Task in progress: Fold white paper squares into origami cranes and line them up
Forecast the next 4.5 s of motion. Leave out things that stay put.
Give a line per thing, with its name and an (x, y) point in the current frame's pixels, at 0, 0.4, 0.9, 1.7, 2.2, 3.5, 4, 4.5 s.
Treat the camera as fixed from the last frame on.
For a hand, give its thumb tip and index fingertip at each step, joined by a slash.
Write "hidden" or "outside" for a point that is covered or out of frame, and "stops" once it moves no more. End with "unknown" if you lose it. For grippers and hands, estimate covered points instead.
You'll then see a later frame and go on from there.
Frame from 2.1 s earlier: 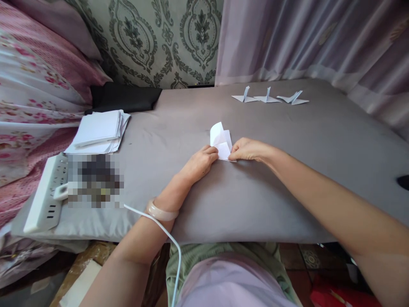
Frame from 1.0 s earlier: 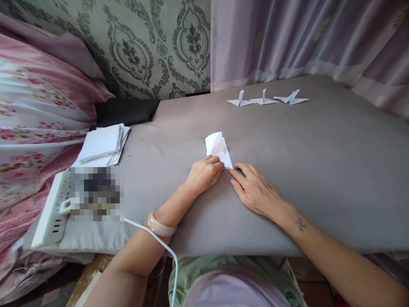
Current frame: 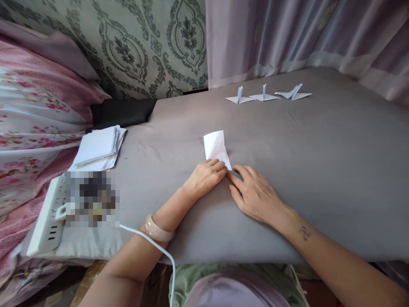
left hand: (225, 173)/(222, 175) (225, 173)/(222, 176) (212, 170)/(213, 162) (208, 168)/(209, 172) (210, 171)/(209, 175) (210, 167)/(213, 169) (220, 178)/(215, 174) (218, 183)/(216, 173)
right hand: (232, 186)/(227, 174) (232, 174)/(230, 174) (230, 170)/(234, 177) (231, 171)/(235, 177) (239, 177)/(231, 175) (233, 170)/(232, 176) (229, 180)/(229, 178) (222, 182)/(218, 168)

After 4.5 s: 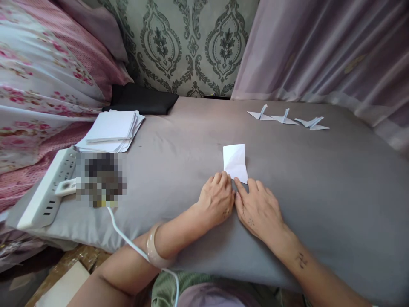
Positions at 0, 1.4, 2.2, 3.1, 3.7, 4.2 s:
partly folded white paper: (235, 162) (236, 162) (217, 166) (217, 165) stops
left hand: (235, 194)/(231, 183) (214, 166)/(217, 163) (226, 177)/(225, 179) (225, 178)/(220, 184) (225, 174)/(222, 175) (219, 175)/(214, 178)
right hand: (239, 194)/(236, 179) (256, 178)/(251, 178) (241, 181)/(229, 177) (244, 180)/(240, 184) (242, 179)/(242, 183) (243, 186)/(232, 188)

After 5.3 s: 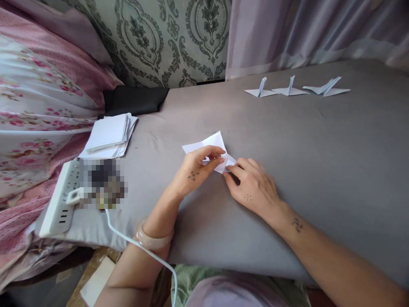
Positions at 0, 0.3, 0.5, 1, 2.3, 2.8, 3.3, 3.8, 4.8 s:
partly folded white paper: (212, 151) (213, 148) (213, 148) (212, 148) (220, 151) (222, 151) (222, 151) (223, 151) (219, 151)
left hand: (222, 159)/(225, 155) (230, 160)/(234, 159) (232, 159)/(238, 157) (236, 159)/(244, 153) (228, 173)/(220, 177) (219, 179)/(220, 183) (232, 183)/(229, 175) (234, 184)/(234, 172) (214, 176)/(214, 177)
right hand: (228, 173)/(228, 174) (228, 171)/(228, 173) (230, 167)/(231, 172) (232, 164)/(233, 174) (242, 165)/(238, 172) (245, 167)/(244, 173) (246, 166)/(248, 172) (254, 163)/(242, 160) (243, 182)/(222, 174)

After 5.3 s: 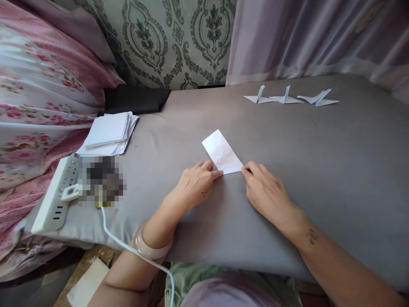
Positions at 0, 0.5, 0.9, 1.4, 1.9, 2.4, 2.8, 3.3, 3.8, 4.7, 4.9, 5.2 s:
partly folded white paper: (221, 153) (220, 154) (217, 154) (213, 160) (214, 157) stops
left hand: (210, 178)/(223, 175) (199, 169)/(206, 175) (199, 167)/(211, 155) (218, 177)/(218, 182) (225, 171)/(219, 177) (224, 167)/(218, 174) (223, 167)/(217, 176) (224, 167)/(218, 175) (230, 172)/(220, 178) (219, 180)/(219, 184) (224, 172)/(218, 179) (227, 167)/(219, 175)
right hand: (252, 181)/(242, 179) (248, 156)/(250, 151) (225, 171)/(221, 166) (244, 168)/(237, 170) (246, 171)/(240, 172) (247, 167)/(241, 169) (247, 168)/(242, 171) (248, 167)/(243, 170) (248, 168)/(244, 172) (249, 171)/(244, 175) (246, 173)/(244, 176) (244, 170)/(244, 175)

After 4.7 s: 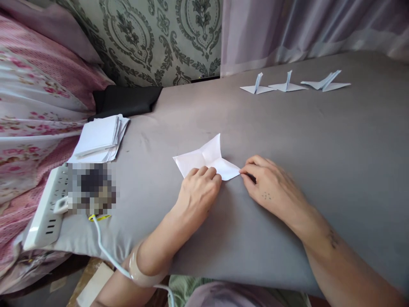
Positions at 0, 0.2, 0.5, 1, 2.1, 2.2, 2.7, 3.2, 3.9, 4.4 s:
left hand: (213, 185)/(214, 188) (219, 176)/(212, 183) (222, 170)/(214, 179) (217, 172)/(213, 171) (195, 162)/(193, 171) (193, 163)/(197, 166) (214, 174)/(210, 169) (212, 174)/(209, 179) (210, 173)/(209, 177) unknown
right hand: (247, 173)/(241, 176) (242, 175)/(241, 178) (241, 172)/(242, 177) (241, 171)/(240, 174) (238, 179)/(225, 184) (238, 180)/(226, 184) (240, 183)/(225, 179) (250, 185)/(233, 177) (252, 179)/(238, 175) (237, 184)/(219, 175)

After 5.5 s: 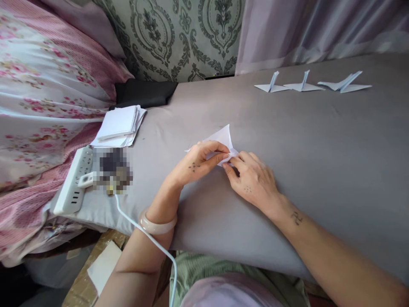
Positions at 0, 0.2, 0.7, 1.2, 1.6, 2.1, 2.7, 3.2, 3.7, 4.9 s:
partly folded white paper: (217, 145) (218, 145) (222, 145) (222, 145) (221, 144) (222, 145) (221, 143) (222, 142) (223, 149) (229, 147)
left hand: (229, 155)/(229, 158) (231, 156)/(231, 159) (236, 158)/(238, 161) (238, 162)/(244, 161) (236, 163)/(241, 164) (237, 166)/(239, 161) (236, 161)/(237, 161) (239, 161)/(238, 164) (224, 162)/(221, 167) (221, 167)/(226, 172)
right hand: (227, 165)/(231, 168) (227, 164)/(232, 168) (229, 165)/(231, 169) (229, 166)/(231, 168) (230, 165)/(231, 169) (233, 166)/(231, 169) (232, 164)/(230, 169) (230, 165)/(233, 171) (235, 164)/(235, 168) (247, 161)/(247, 169)

